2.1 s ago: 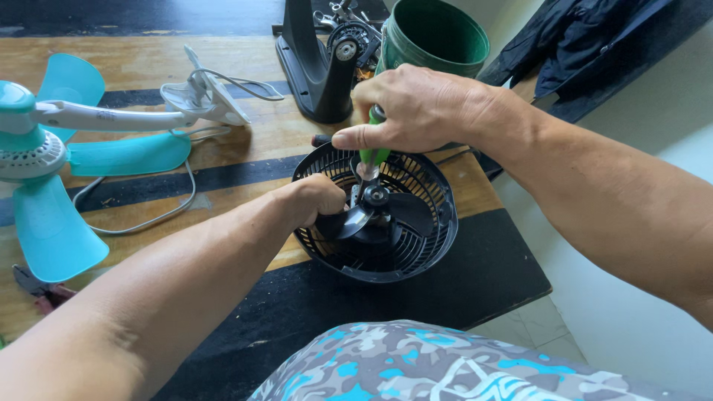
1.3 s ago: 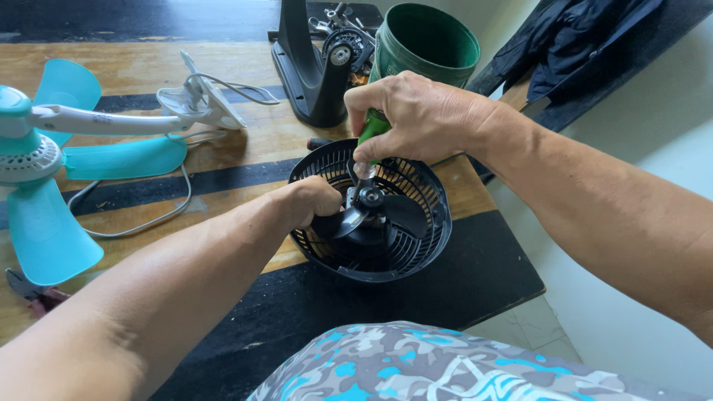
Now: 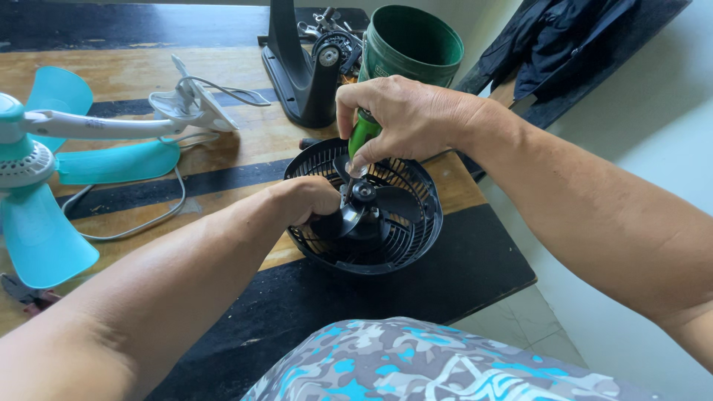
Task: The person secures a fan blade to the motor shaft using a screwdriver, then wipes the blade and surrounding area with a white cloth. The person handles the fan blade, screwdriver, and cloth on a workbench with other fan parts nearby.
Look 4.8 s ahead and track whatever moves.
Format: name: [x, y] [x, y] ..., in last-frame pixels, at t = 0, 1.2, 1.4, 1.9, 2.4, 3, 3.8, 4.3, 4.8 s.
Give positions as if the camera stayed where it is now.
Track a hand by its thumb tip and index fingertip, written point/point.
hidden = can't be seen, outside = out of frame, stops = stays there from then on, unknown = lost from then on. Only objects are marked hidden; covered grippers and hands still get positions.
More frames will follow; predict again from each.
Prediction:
black fan head with blade and grille: [364, 208] [365, 209] [365, 209] [367, 211] [363, 210] [362, 213] [364, 211] [357, 206] [393, 200]
green-handled screwdriver: [360, 148] [364, 149] [352, 149] [347, 144] [348, 144] [326, 147] [342, 139] [373, 147] [516, 150]
left hand: [336, 208]/[336, 212] [337, 218]/[335, 219] [339, 219]/[335, 217] [339, 220]/[335, 218] [339, 218]/[336, 218] [339, 216]/[337, 218] [339, 216]/[336, 219] [334, 212]/[330, 213] [350, 197]/[345, 204]
right hand: [354, 174]/[352, 134] [337, 151]/[363, 121] [340, 170]/[339, 132] [330, 153]/[349, 121] [346, 154]/[343, 126] [318, 152]/[338, 119] [342, 141]/[352, 111] [352, 151]/[362, 119] [524, 142]/[531, 147]

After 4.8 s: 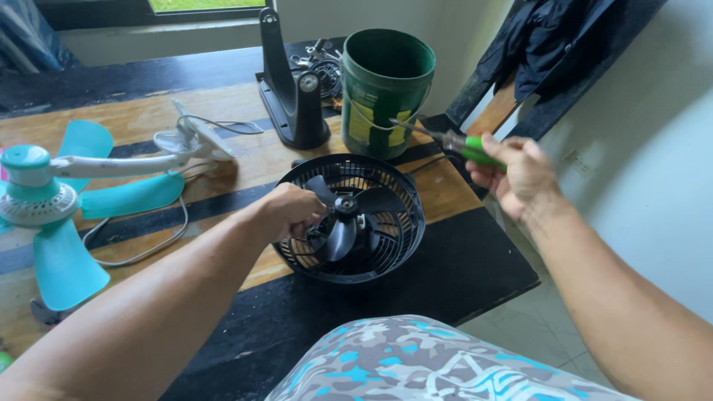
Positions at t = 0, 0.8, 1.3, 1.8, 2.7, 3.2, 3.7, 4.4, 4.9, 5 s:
black fan head with blade and grille: [350, 218] [350, 218] [350, 218] [350, 218] [309, 227] [311, 236] [276, 238] [290, 283] stops
green-handled screwdriver: [462, 146] [513, 170] [502, 166] [501, 168] [469, 230] stops
small metal wrench: hidden [492, 153] [455, 201] [459, 206] [453, 239] stops
white cloth: hidden [301, 248] [301, 248] [301, 248] [301, 248] [301, 248] [232, 304] outside [213, 371] [256, 317]
left hand: [325, 208]/[319, 216] [467, 144]/[469, 148] [451, 179]/[430, 173] [446, 185]/[421, 174] [229, 227]/[242, 239] [225, 229]/[243, 242] [193, 231]/[208, 247] [156, 326]/[139, 318] [243, 223]/[232, 227] [265, 213]/[259, 217]
right hand: [484, 135]/[495, 139] [503, 168]/[509, 171] [471, 189]/[481, 177] [449, 186]/[459, 174] [414, 170]/[423, 163] [379, 215]/[367, 188] [350, 208]/[337, 183] [331, 179]/[326, 153] [306, 203]/[299, 200] [298, 206]/[290, 208]

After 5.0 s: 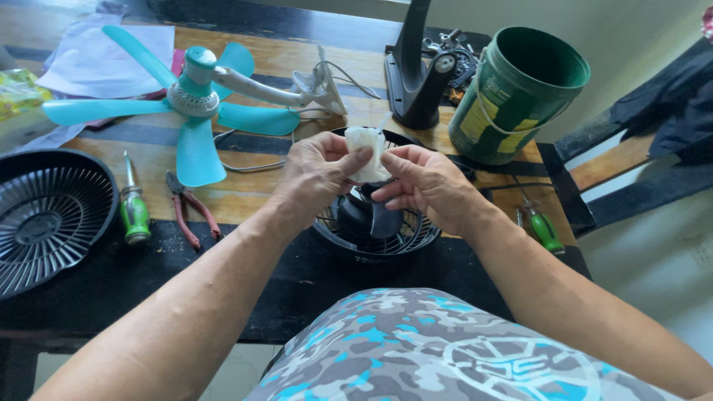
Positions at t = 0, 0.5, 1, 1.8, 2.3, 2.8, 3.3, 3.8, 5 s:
black fan head with blade and grille: [373, 204] [373, 204] [376, 185] [374, 186] [379, 188] [375, 192] stops
white cloth: [367, 154] [380, 176] [322, 214] [307, 229] [306, 202] [423, 176] [399, 192] [403, 228] [401, 229]
left hand: [366, 149]/[359, 155] [316, 143]/[312, 150] [299, 161]/[313, 201] [290, 172]/[309, 201] [298, 169]/[313, 197] [312, 162]/[300, 153] [378, 194]/[378, 198] stops
right hand: [392, 153]/[383, 158] [381, 170]/[383, 167] [332, 217]/[320, 211] [319, 230]/[311, 226] [312, 205]/[309, 200] [416, 168]/[413, 164] [397, 195]/[395, 193] [400, 212]/[396, 211] [400, 206]/[396, 208]

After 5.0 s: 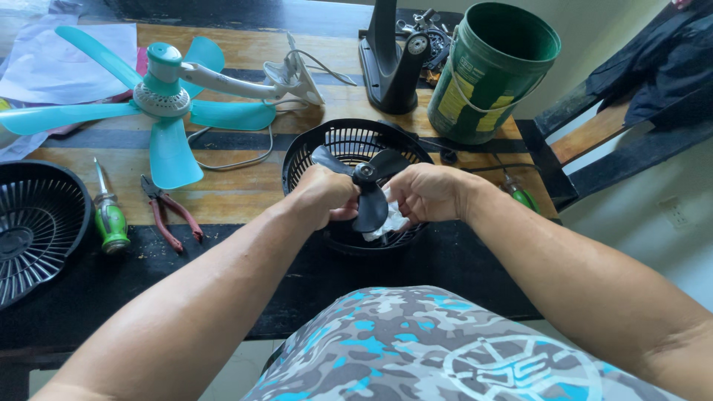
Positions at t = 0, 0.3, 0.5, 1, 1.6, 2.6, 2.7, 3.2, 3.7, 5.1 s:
white cloth: [390, 222] [401, 218] [405, 208] [390, 206] [379, 205] [378, 208] [378, 208] [380, 204] [400, 194] [420, 199]
left hand: [361, 186]/[360, 191] [361, 186]/[354, 171] [362, 190]/[372, 158] stops
right hand: [388, 199]/[383, 201] [389, 202]/[392, 201] [392, 189]/[393, 194] [400, 160]/[390, 190] [393, 164]/[380, 182] [386, 173]/[374, 188] [383, 172]/[370, 191] [390, 180]/[372, 196] [396, 174]/[388, 180] [399, 178]/[392, 181]

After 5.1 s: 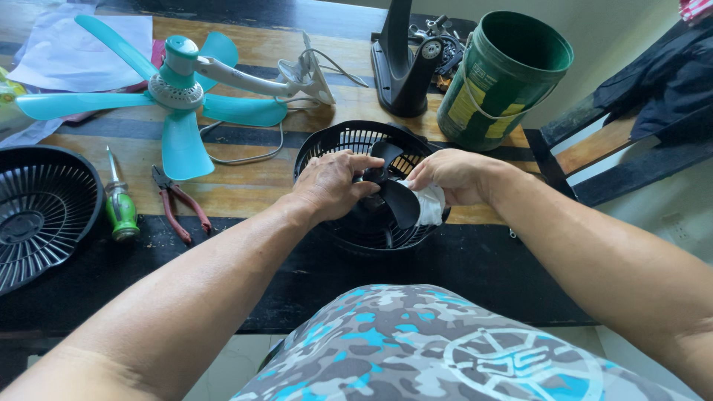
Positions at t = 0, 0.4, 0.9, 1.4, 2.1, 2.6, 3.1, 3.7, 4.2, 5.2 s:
white cloth: [428, 204] [427, 203] [420, 199] [410, 196] [413, 198] [409, 197] [410, 198] [422, 201] [400, 193] [422, 204]
right hand: [408, 181]/[401, 184] [406, 180]/[396, 184] [404, 177]/[391, 181] [403, 176]/[391, 181] [402, 177]/[388, 182] [397, 166]/[387, 181] [399, 169]/[389, 184] [402, 146]/[395, 185] [405, 140]/[389, 178] [403, 146]/[396, 190]

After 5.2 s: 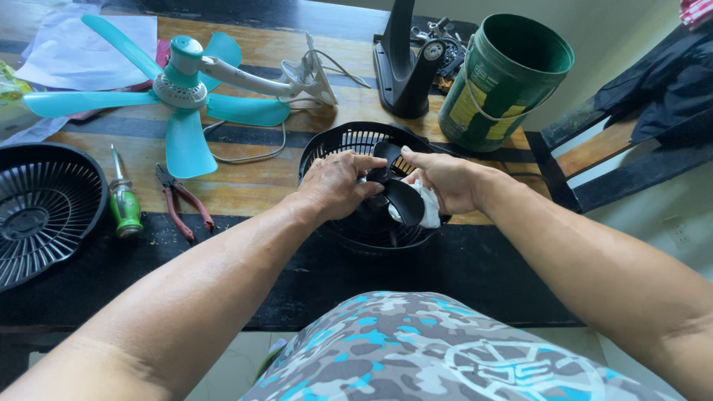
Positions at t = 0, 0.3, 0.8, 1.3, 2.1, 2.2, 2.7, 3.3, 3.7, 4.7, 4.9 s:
white cloth: [424, 205] [431, 210] [432, 213] [449, 159] [437, 183] [441, 185] [447, 164] [406, 210] [401, 208] [394, 188] [403, 206]
left hand: [381, 191]/[386, 162] [382, 192]/[387, 162] [382, 191]/[385, 163] [380, 192]/[385, 162] [404, 181]/[401, 160] [423, 187]/[418, 172] [411, 180]/[403, 158] [382, 194]/[375, 176] stops
right hand: [406, 148]/[398, 191] [400, 156]/[405, 197] [393, 165]/[410, 193] [451, 152]/[439, 145] [438, 192]/[444, 189] [435, 192]/[440, 187] [439, 161]/[435, 159] [413, 208]/[411, 204] [411, 211]/[408, 206] [398, 194]/[406, 190] [406, 205]/[412, 200]

